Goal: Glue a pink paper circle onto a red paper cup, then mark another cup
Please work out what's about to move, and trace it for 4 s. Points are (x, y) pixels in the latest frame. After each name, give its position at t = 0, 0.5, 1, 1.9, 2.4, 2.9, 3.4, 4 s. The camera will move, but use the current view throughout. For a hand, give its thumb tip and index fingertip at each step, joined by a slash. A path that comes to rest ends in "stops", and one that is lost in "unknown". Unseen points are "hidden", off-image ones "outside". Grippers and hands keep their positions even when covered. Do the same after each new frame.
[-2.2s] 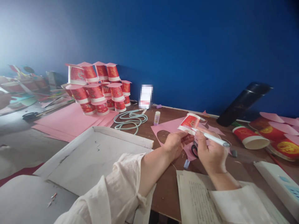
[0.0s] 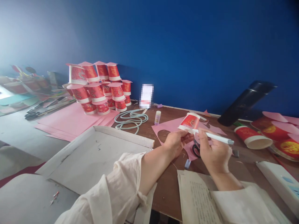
left hand: (187, 131)/(189, 131) (187, 131)/(190, 131) (187, 131)/(191, 131) (188, 131)/(192, 132) (193, 130)/(193, 135) (192, 136)/(193, 143) (190, 136)/(191, 144) (189, 137)/(190, 143)

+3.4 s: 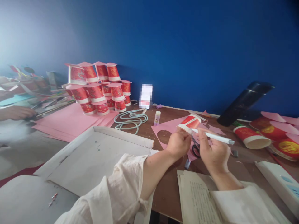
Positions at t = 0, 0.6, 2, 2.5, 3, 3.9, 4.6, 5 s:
left hand: (190, 137)/(191, 144) (189, 137)/(190, 143) (191, 129)/(192, 131) (194, 130)/(193, 133) (193, 131)/(193, 136) (192, 134)/(193, 140) (192, 136)/(191, 142) (191, 137)/(191, 143)

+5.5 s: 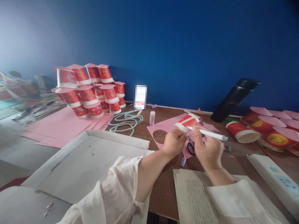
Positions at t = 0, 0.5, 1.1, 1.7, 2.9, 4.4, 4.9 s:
red paper cup: (188, 123) (186, 122) (186, 121) (185, 121) (186, 122) (189, 120) (195, 123)
white marker pen: (208, 133) (208, 134) (207, 132) (207, 133) (207, 133) (211, 135) (215, 134)
left hand: (186, 135)/(186, 140) (184, 131)/(187, 135) (187, 129)/(188, 132) (185, 129)/(186, 132) (184, 129)/(186, 130) (183, 128)/(187, 128) (192, 130)/(194, 129)
right hand: (195, 129)/(193, 126) (194, 129)/(193, 126) (193, 130)/(192, 128) (193, 129)/(191, 128) (192, 130)/(191, 129) (202, 124)/(199, 124) (203, 122)/(194, 123)

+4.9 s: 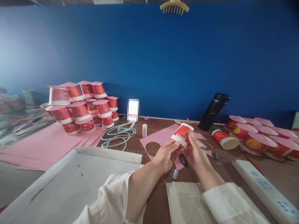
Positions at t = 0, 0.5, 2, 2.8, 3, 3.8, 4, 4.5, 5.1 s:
red paper cup: (182, 134) (172, 138) stops
white marker pen: (200, 144) hidden (198, 149) (195, 148) stops
left hand: (180, 141)/(182, 141) (165, 132)/(173, 133) (168, 135)/(170, 135) (174, 137)/(175, 137) stops

